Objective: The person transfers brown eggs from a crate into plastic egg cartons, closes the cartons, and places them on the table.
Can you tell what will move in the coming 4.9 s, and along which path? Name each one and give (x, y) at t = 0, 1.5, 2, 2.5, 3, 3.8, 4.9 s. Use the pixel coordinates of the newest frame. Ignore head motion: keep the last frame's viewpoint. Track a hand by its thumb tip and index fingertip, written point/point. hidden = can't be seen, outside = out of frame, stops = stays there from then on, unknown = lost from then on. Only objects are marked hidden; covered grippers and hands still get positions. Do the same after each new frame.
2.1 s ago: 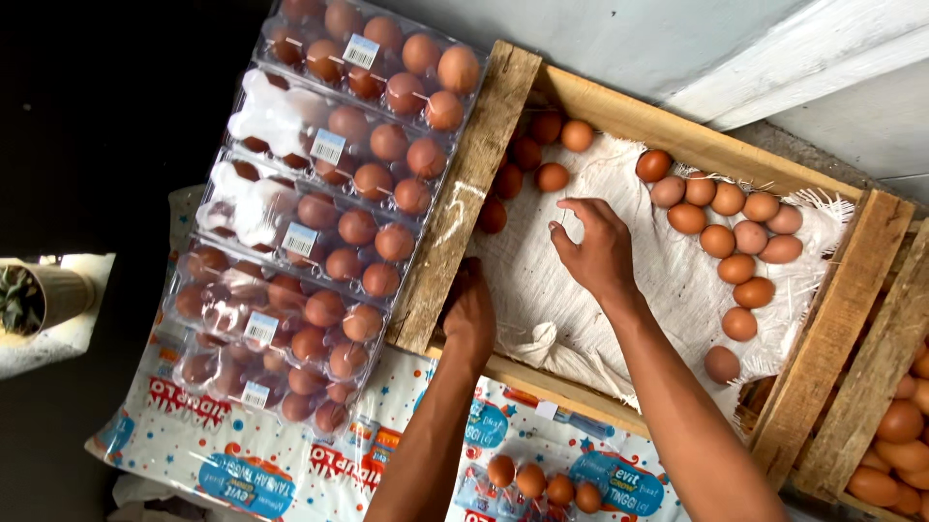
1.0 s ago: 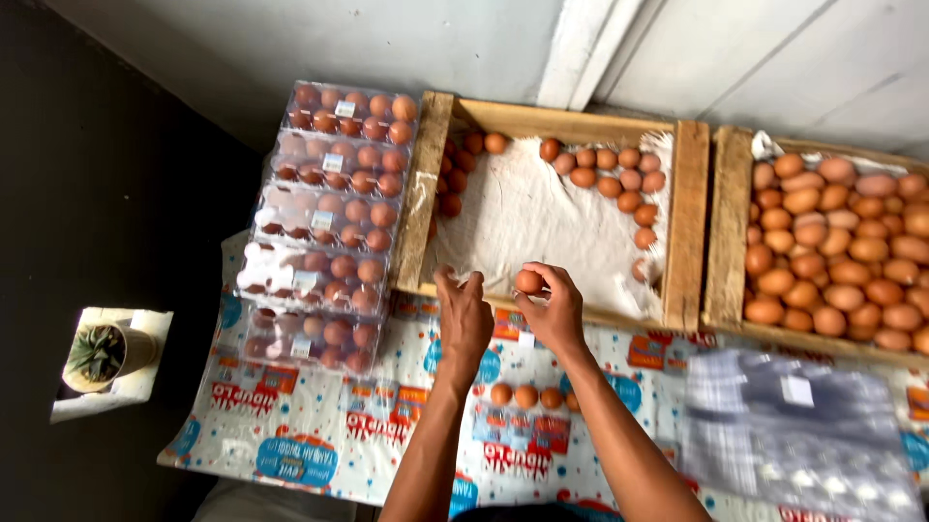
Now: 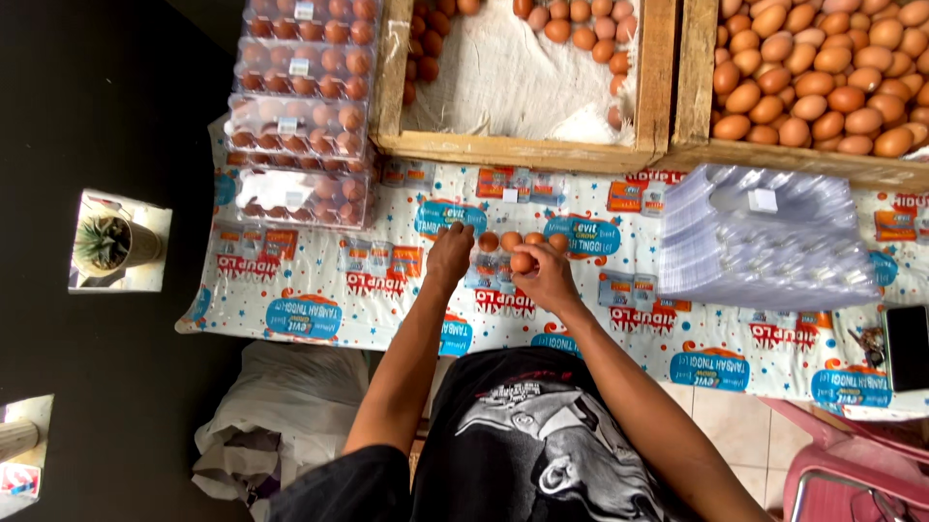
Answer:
brown egg: (521, 262) hidden (465, 264) stops
light brown egg: (469, 4) (469, 4) (469, 4) (469, 4) (469, 4) (470, 3) (532, 227)
brown egg: (428, 68) (428, 68) (428, 68) hidden hidden (450, 78) (477, 237)
left hand: (462, 252)/(468, 239) (436, 276)/(443, 261) (455, 193)/(460, 181) (447, 79)/(434, 50) (438, 44)/(430, 49) (463, 85)/(459, 70) (491, 246)/(479, 230)
right hand: (517, 275)/(514, 246) (467, 275)/(464, 264) (490, 238)/(488, 231) (513, 105)/(514, 102) (486, 25)/(489, 16) (465, 10)/outside (520, 237)/(525, 216)

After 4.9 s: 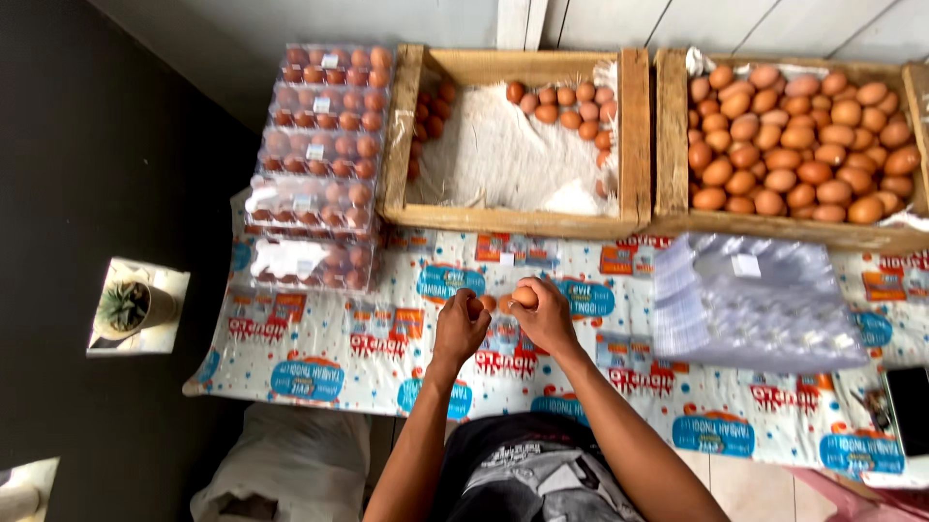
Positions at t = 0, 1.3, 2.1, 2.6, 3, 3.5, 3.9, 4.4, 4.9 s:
light brown egg: (524, 296) hidden hidden (509, 325) stops
brown egg: (473, 304) hidden (487, 323) stops
dark brown egg: (515, 91) (515, 91) (515, 91) (515, 91) (515, 91) (510, 69) (508, 93) (513, 175) (553, 282)
brown egg: (447, 91) (447, 91) (447, 91) (447, 91) (447, 91) (452, 89) (459, 88) (477, 175) (502, 295)
left hand: (487, 313)/(475, 298) (493, 334)/(489, 316) (485, 284)/(481, 290) (479, 185)/(479, 186) (471, 118)/(466, 112) (459, 108)/(462, 89) (464, 105)/(466, 89) (486, 179)/(479, 158) (511, 307)/(499, 285)
right hand: (513, 305)/(518, 286) (516, 337)/(509, 320) (509, 305)/(511, 293) (512, 156)/(513, 144) (507, 98)/(505, 84) (501, 78)/(501, 63) (501, 98)/(501, 81) (496, 176)/(515, 166) (531, 285)/(557, 273)

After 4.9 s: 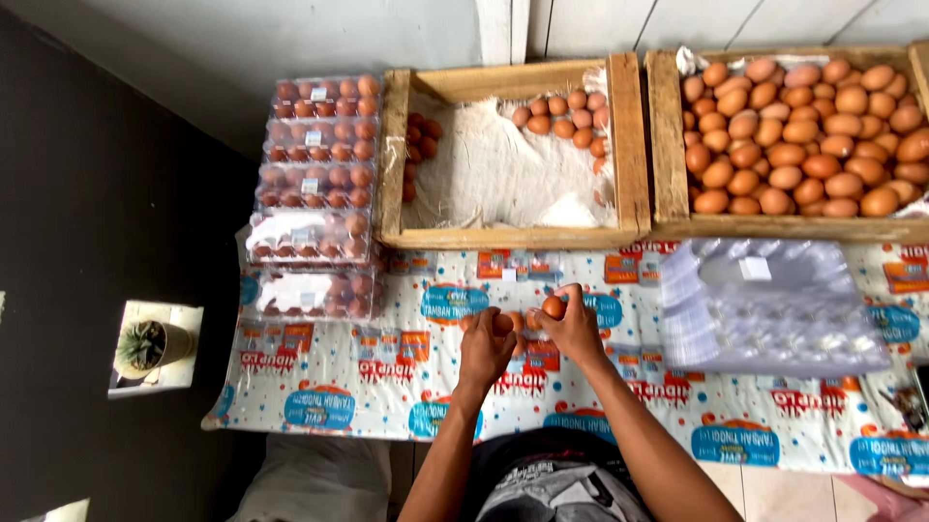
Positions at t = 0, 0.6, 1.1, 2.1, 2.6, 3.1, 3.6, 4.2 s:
dark brown egg: (553, 307) (575, 353) (564, 343) stops
brown egg: (502, 323) hidden hidden (536, 348) stops
left hand: (512, 335)/(498, 313) (538, 359)/(541, 343) (538, 358)/(542, 335) (445, 295)/(455, 293) (483, 368)/(465, 366) (552, 350)/(531, 346) (549, 353)/(527, 351) (531, 351)/(517, 353)
right hand: (530, 313)/(557, 297) (566, 362)/(571, 341) (560, 358)/(560, 335) (584, 278)/(571, 286) (578, 347)/(568, 333) (577, 365)/(568, 339) (579, 385)/(571, 346) (560, 384)/(552, 360)

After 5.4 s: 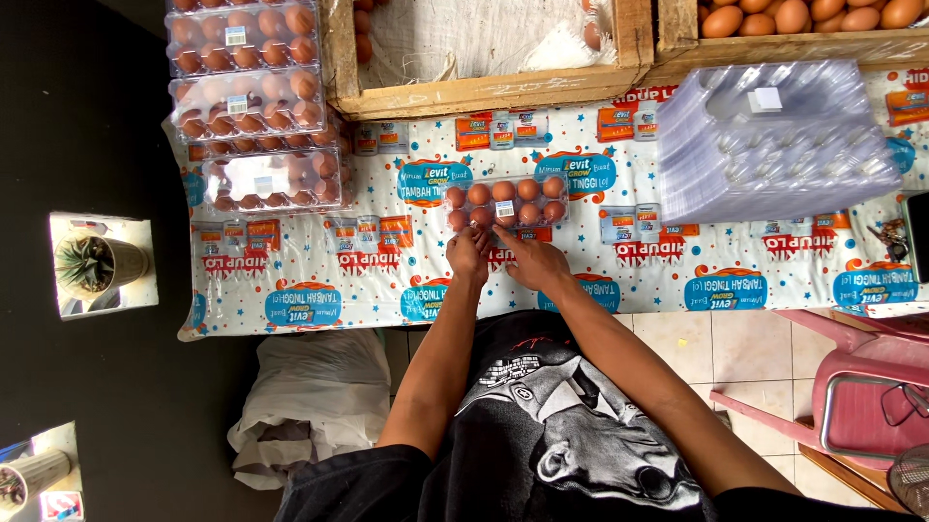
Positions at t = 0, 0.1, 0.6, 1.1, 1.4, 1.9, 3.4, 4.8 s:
clear plastic egg carton: (505, 204) (505, 205) (507, 206) (506, 208) (507, 207) (505, 207) (247, 170) (252, 161)
brown egg: (459, 219) (459, 219) (459, 219) (459, 219) (459, 219) (456, 221) (191, 191) hidden
brown egg: (456, 197) (456, 197) (456, 197) (456, 197) (456, 197) (455, 198) (184, 160) hidden
light brown egg: (505, 216) (505, 216) (505, 216) (505, 216) (505, 216) (506, 217) (249, 184) hidden
brown egg: (482, 218) (482, 218) (482, 218) (482, 218) (482, 218) (481, 220) (225, 187) hidden
dark brown egg: (553, 210) (553, 210) (553, 210) (553, 210) (553, 210) (555, 212) (308, 178) hidden
brown egg: (530, 213) (530, 213) (530, 213) (530, 213) (530, 213) (530, 215) (276, 180) hidden
left hand: (479, 228)/(466, 231) (474, 227)/(462, 232) (459, 227)/(448, 230) (449, 212)/(440, 209) (447, 207)/(444, 206) (459, 211)/(451, 215) (160, 172)/(175, 171) (521, 225)/(517, 231)
right hand: (508, 268)/(496, 230) (507, 268)/(495, 226) (485, 262)/(472, 227) (482, 262)/(468, 230) (487, 243)/(480, 229) (547, 210)/(562, 180) (286, 170)/(320, 144) (563, 199)/(564, 203)

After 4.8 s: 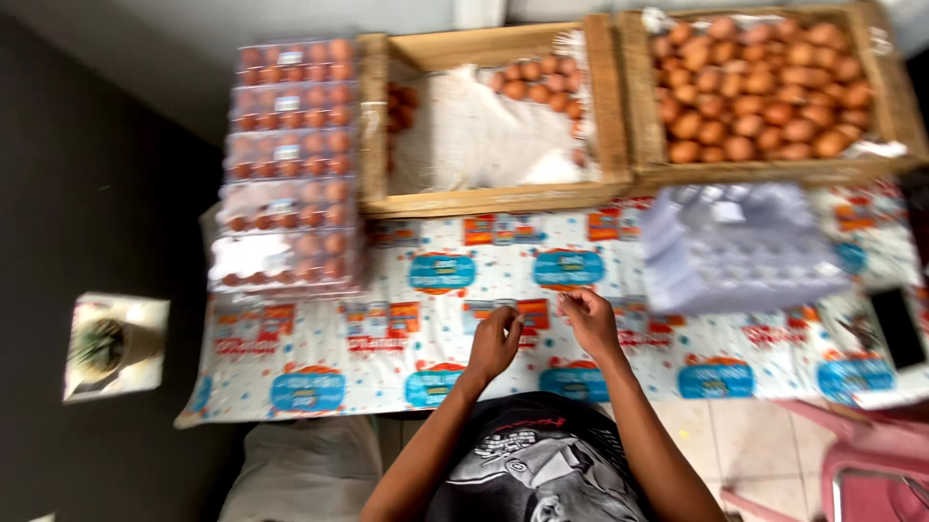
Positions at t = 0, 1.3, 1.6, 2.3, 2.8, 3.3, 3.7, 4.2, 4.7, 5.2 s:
clear plastic egg carton: (745, 246) (747, 239) (743, 239) (749, 231) (619, 243) (511, 291) stops
left hand: (523, 318)/(519, 324) (745, 281)/(709, 253) (729, 284)/(701, 253) (728, 237)/(718, 218) (574, 262)/(559, 233) (469, 305)/(457, 281) (458, 306)/(453, 283) (455, 218)/(460, 208) (440, 124)/(441, 114) (415, 104)/(415, 90)
right hand: (559, 297)/(560, 300) (743, 277)/(733, 273) (750, 270)/(741, 267) (878, 209)/(871, 202) (714, 263)/(732, 215) (562, 299)/(564, 271) (549, 287)/(555, 265) (512, 169)/(508, 156) (496, 88)/(488, 76) (493, 88)/(486, 66)

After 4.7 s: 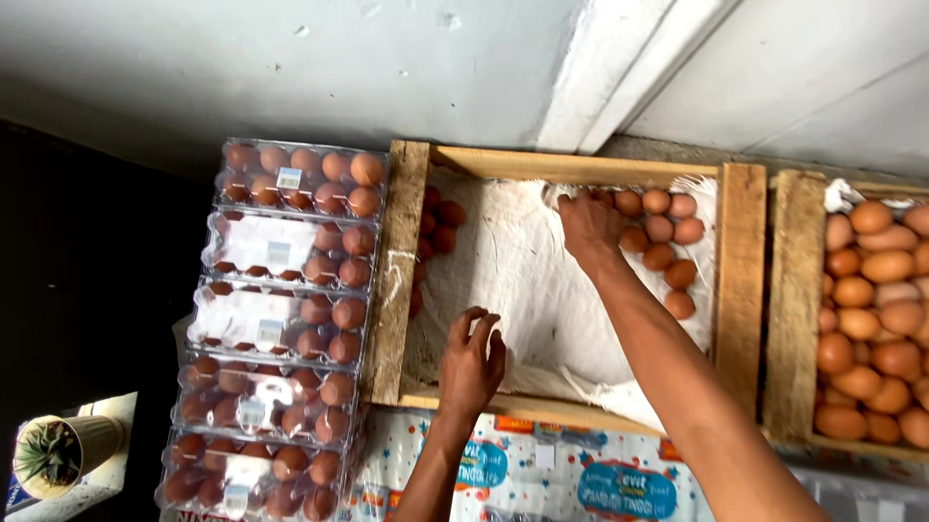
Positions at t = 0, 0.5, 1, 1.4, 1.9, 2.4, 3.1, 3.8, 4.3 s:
pale brown egg: (579, 227) (579, 238) (567, 289) (590, 367) outside outside hidden hidden outside
brown egg: hidden hidden hidden hidden outside outside (601, 517) outside outside
left hand: (493, 332)/(497, 318) (463, 226)/(466, 203) (472, 234)/(476, 219) (539, 365)/(536, 340) outside outside outside/(584, 515) outside (540, 456)/(540, 446)
right hand: (577, 228)/(569, 207) (576, 260)/(573, 230) (565, 308)/(565, 276) (583, 388)/(591, 348) outside outside outside outside (603, 358)/(606, 333)

